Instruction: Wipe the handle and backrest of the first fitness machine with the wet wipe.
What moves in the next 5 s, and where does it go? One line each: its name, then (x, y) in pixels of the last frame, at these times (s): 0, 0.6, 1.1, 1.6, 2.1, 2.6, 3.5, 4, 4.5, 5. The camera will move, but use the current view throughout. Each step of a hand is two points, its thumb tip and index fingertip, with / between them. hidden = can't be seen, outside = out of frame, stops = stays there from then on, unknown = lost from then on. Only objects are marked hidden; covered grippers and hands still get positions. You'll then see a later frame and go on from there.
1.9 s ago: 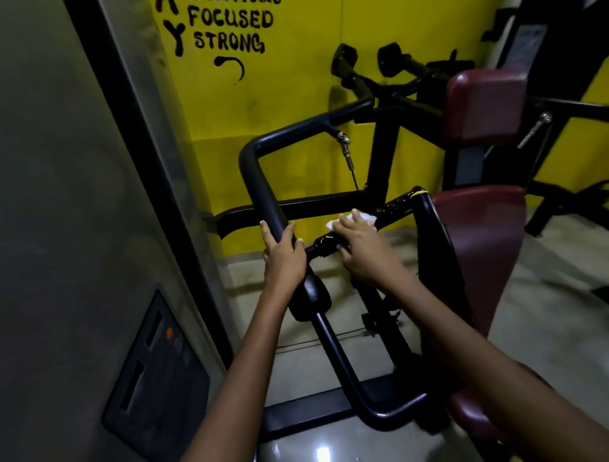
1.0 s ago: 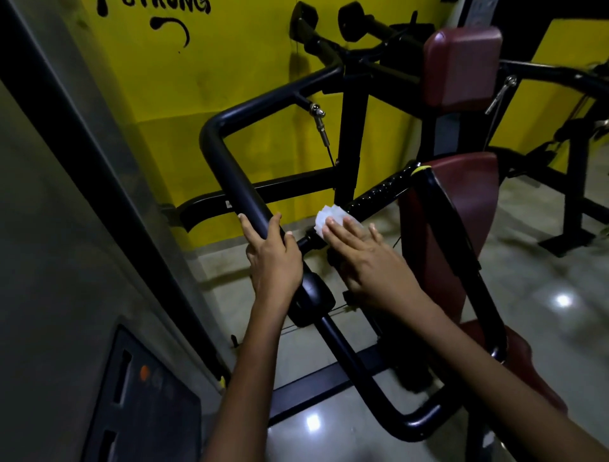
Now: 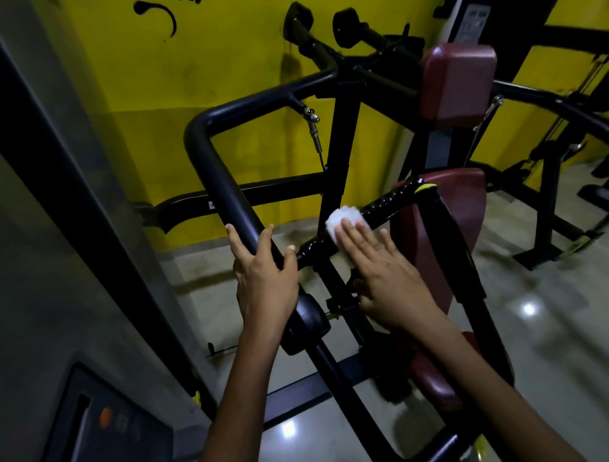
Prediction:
white wet wipe: (344, 221) (337, 219) (356, 209) (347, 217) (370, 206) (380, 193) (391, 194) (400, 200) (394, 208) (400, 221)
left hand: (290, 243)/(272, 219) (295, 242)/(279, 222) (326, 260)/(282, 236) (329, 262)/(285, 237) stops
right hand: (361, 283)/(339, 219) (345, 280)/(333, 219) (355, 259)/(349, 200) (359, 273)/(342, 215) (373, 257)/(367, 199) (378, 246)/(383, 183) (366, 248)/(399, 190) (370, 254)/(406, 198) (363, 236)/(403, 197) (368, 233)/(393, 217)

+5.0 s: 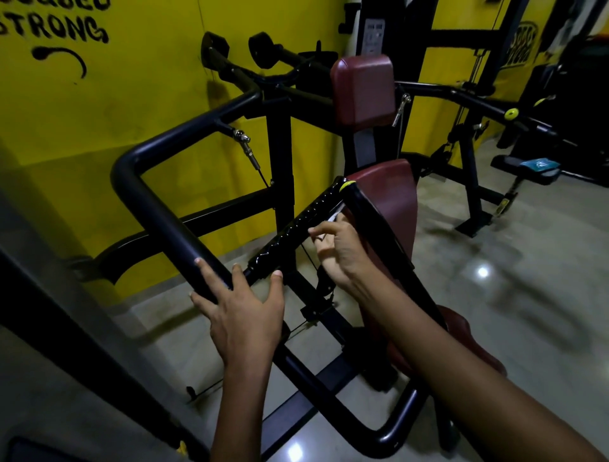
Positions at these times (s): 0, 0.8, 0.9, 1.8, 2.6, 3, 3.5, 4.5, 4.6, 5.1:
white wet wipe: (333, 218) (315, 191) (303, 210) (314, 201) (302, 206) (287, 221) (261, 242) (251, 254) (260, 250) (267, 237)
left hand: (275, 270)/(235, 258) (272, 266)/(234, 258) (275, 266)/(235, 258) (275, 266)/(235, 257) (275, 267)/(236, 258) (274, 267)/(235, 259) (263, 273)/(238, 262) (238, 260)/(210, 252) (240, 262)/(212, 252) (239, 268)/(212, 253)
right hand: (308, 235)/(326, 216) (336, 221)/(320, 187) (322, 236)/(305, 208) (288, 217)/(298, 201) (295, 234)/(293, 205) (295, 244)/(282, 222) (275, 258)/(256, 245) (257, 288)/(237, 257) (254, 278)/(237, 254) (277, 258)/(261, 232)

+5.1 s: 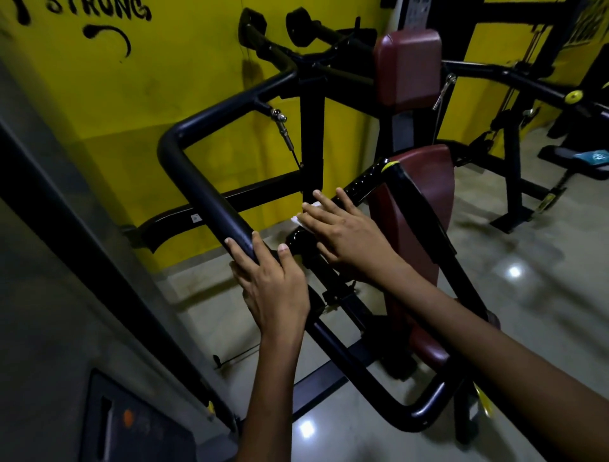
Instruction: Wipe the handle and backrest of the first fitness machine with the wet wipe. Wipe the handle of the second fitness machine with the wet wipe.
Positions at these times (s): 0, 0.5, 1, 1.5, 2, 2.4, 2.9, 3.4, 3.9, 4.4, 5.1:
white wet wipe: (304, 215) (308, 218) (337, 255) (518, 307) outside outside outside outside outside outside (607, 115)
left hand: (278, 242)/(252, 227) (280, 253)/(251, 231) (285, 255)/(266, 243) (471, 296)/(450, 269) outside outside outside outside outside outside (585, 118)/(574, 120)
right hand: (314, 236)/(298, 210) (334, 264)/(313, 237) (361, 256)/(334, 249) (545, 326)/(518, 299) outside outside outside outside outside outside (608, 116)/outside

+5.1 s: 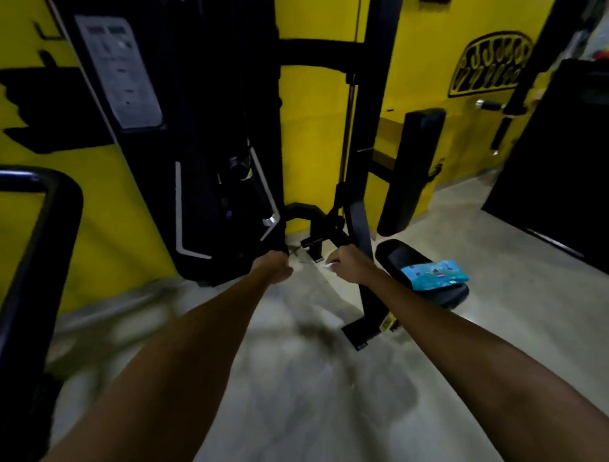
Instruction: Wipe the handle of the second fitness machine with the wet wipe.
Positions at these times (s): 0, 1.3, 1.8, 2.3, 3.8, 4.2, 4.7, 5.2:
white wet wipe: (328, 265) (264, 151) (240, 145) (241, 148) (253, 170) (241, 150) (241, 146) (239, 145)
left hand: (289, 266)/(283, 264) (253, 171)/(229, 160) (256, 165)/(231, 159) (257, 155)/(240, 130) (260, 142)/(234, 136) stops
right hand: (332, 266)/(337, 273) (266, 150)/(260, 148) (252, 157)/(238, 146) (254, 154)/(239, 148) (262, 164)/(251, 174) (257, 153)/(242, 153) (257, 149)/(241, 147) (254, 149)/(238, 146)

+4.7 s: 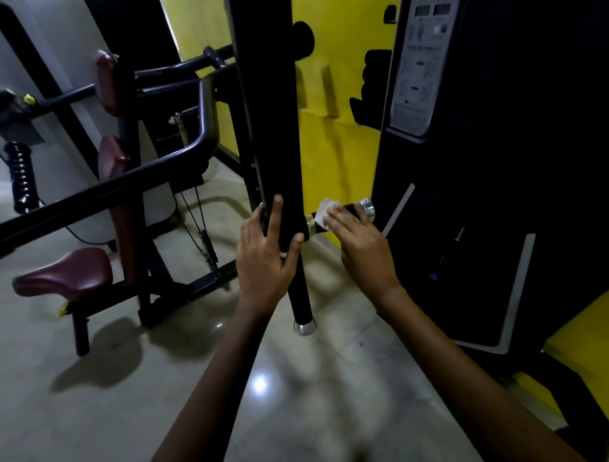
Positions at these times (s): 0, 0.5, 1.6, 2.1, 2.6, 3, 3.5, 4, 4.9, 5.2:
white wet wipe: (325, 212) (326, 210) (347, 197) (361, 198) (362, 198) (360, 201) (356, 239) (339, 238) (335, 206) (340, 206)
right hand: (355, 234)/(331, 214) (348, 231)/(328, 210) (367, 213)/(351, 201) (378, 216)/(361, 191) (381, 223)/(363, 195) (374, 201)/(356, 200) (359, 232)/(362, 227) (342, 235)/(350, 231) (344, 215)/(335, 204) (345, 207)/(342, 205)

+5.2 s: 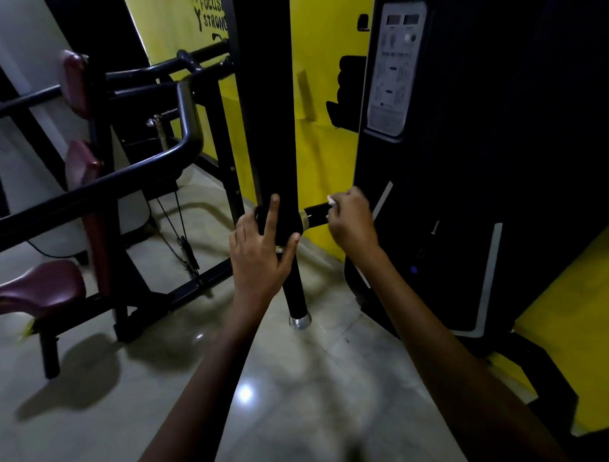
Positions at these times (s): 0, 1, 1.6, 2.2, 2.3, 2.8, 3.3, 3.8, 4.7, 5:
white wet wipe: (331, 201) (303, 233) (283, 247) (293, 246) (290, 258) (301, 248) (310, 298) (285, 320) (292, 323) (310, 327)
left hand: (295, 227)/(271, 186) (284, 233)/(269, 194) (270, 231)/(267, 196) (277, 231)/(267, 195) (276, 232)/(267, 196) (275, 230)/(266, 195) (277, 231)/(266, 196) (278, 231)/(266, 197) (279, 231)/(267, 197) (273, 230)/(267, 197)
right hand: (337, 202)/(332, 200) (309, 251)/(303, 232) (290, 261)/(282, 247) (301, 262)/(295, 251) (295, 276)/(288, 266) (315, 256)/(305, 250) (318, 305)/(309, 304) (289, 341)/(284, 332) (301, 333)/(290, 320) (313, 326)/(311, 324)

